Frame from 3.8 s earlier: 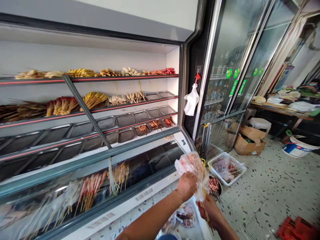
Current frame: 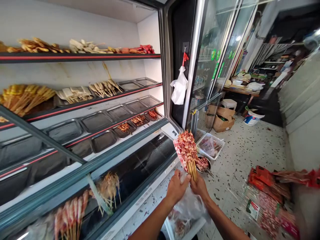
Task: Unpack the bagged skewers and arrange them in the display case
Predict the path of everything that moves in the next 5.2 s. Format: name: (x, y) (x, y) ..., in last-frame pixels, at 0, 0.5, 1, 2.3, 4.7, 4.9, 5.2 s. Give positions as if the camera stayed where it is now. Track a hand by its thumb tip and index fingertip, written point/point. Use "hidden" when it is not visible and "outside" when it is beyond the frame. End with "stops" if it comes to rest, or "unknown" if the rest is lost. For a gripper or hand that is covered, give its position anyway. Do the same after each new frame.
large bunch of raw meat skewers: (187, 152) (178, 147) (174, 145) (107, 151) hidden hidden hidden
small bunch of raw meat skewers: hidden hidden hidden (129, 144) (152, 100) stops
thin clear plastic bag: (189, 203) (201, 198) (192, 187) (118, 195) hidden hidden hidden
left hand: (189, 175)/(184, 176) (196, 161)/(196, 164) (187, 159)/(186, 157) (123, 167)/(131, 167) unknown
right hand: (189, 174)/(189, 174) (193, 166)/(193, 154) (188, 160)/(188, 158) (127, 165)/(131, 169) (156, 104)/(157, 106) (155, 102)/(157, 104) (156, 101)/(159, 103)

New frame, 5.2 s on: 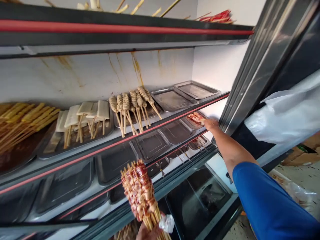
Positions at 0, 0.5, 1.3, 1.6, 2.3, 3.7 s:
large bunch of raw meat skewers: hidden (138, 192) (166, 154) (182, 130) (181, 133) (179, 131)
thin clear plastic bag: hidden outside hidden hidden (194, 158) (207, 162)
right hand: (204, 122)/(206, 123) (164, 187)/(164, 189) (175, 171)/(177, 169) (187, 130)/(191, 136) (183, 132)/(187, 131) (182, 127)/(188, 129)

